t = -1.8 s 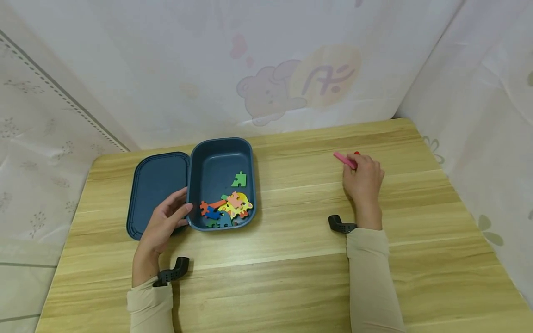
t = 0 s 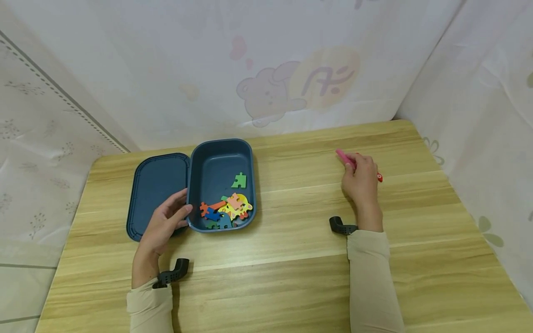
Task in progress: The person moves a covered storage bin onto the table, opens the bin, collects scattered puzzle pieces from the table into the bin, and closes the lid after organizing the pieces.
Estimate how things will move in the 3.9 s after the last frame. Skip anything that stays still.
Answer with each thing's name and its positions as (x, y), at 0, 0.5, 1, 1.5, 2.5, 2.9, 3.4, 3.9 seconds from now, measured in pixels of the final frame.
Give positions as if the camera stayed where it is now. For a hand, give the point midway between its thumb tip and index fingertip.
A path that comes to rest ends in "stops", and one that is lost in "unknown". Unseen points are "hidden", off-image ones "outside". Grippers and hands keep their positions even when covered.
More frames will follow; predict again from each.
long pink puzzle piece: (347, 160) (345, 159) (344, 157) (339, 155) (327, 153) (317, 153) (311, 153) (308, 154)
right hand: (358, 160) (355, 159) (354, 157) (349, 155) (336, 154) (328, 154) (321, 156) (317, 156)

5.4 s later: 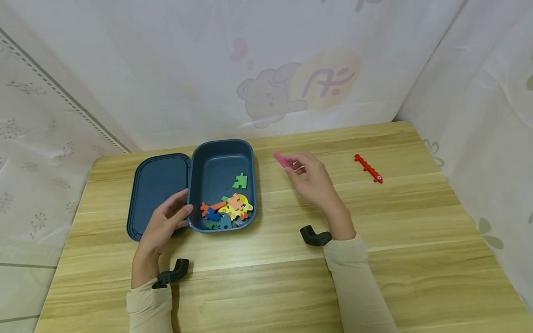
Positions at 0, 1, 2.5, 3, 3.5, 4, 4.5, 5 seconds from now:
long pink puzzle piece: (285, 163) (270, 168) (253, 176) (249, 178) (244, 181) (240, 183) (235, 186) (234, 192)
right hand: (293, 165) (280, 171) (264, 179) (261, 180) (256, 182) stops

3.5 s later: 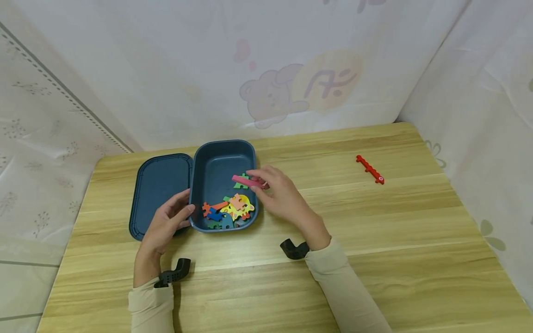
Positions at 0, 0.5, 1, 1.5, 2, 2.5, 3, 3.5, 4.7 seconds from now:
long pink puzzle piece: (246, 181) (242, 184) (237, 186) (235, 192) stops
right hand: (258, 182) (255, 186) (255, 188) (258, 185) (265, 180) (268, 178) (271, 176) (278, 172) (298, 166)

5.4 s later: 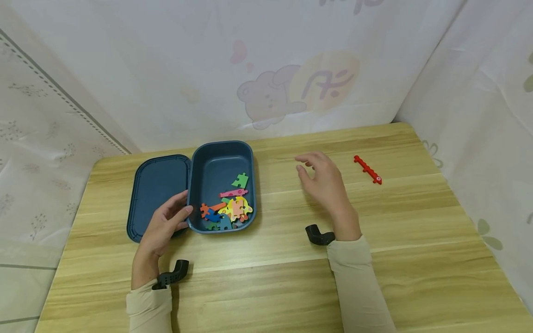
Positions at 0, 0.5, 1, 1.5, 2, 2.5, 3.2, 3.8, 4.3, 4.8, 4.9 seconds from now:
right hand: (306, 164) (311, 163) (318, 162) (324, 161) (333, 160) (339, 160) (351, 158) (363, 161) (370, 163) (376, 165) (375, 166)

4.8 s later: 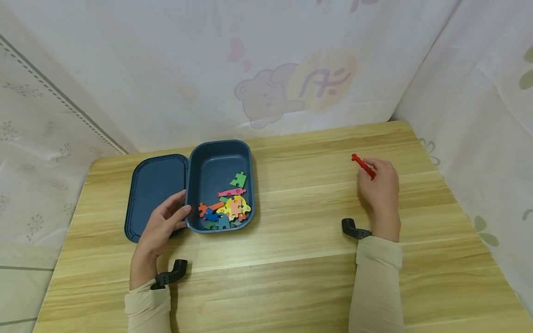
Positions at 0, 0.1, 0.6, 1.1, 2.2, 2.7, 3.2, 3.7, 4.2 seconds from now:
long red puzzle piece: (366, 167) (366, 168) (365, 167) (363, 169) (363, 167) (361, 165) (356, 162) (351, 161) (344, 160)
right hand: (374, 164) (372, 164) (370, 166) (374, 168) (377, 168) (373, 166) (366, 162) (362, 162) (355, 159)

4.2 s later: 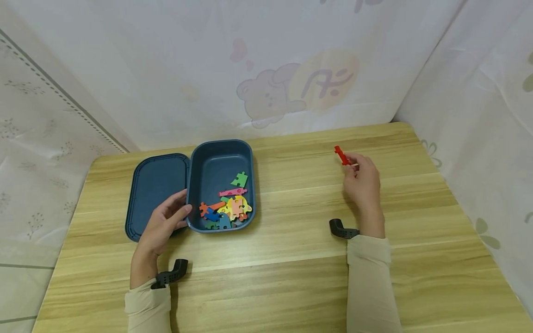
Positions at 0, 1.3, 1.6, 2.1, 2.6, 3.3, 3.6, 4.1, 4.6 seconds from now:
long red puzzle piece: (346, 161) (330, 157) (326, 156) (321, 155) (314, 156) (308, 157) (306, 157) (301, 158) (288, 160)
right hand: (357, 160) (341, 158) (338, 157) (333, 156) (326, 157) (317, 158) (316, 158) (310, 159) (297, 162)

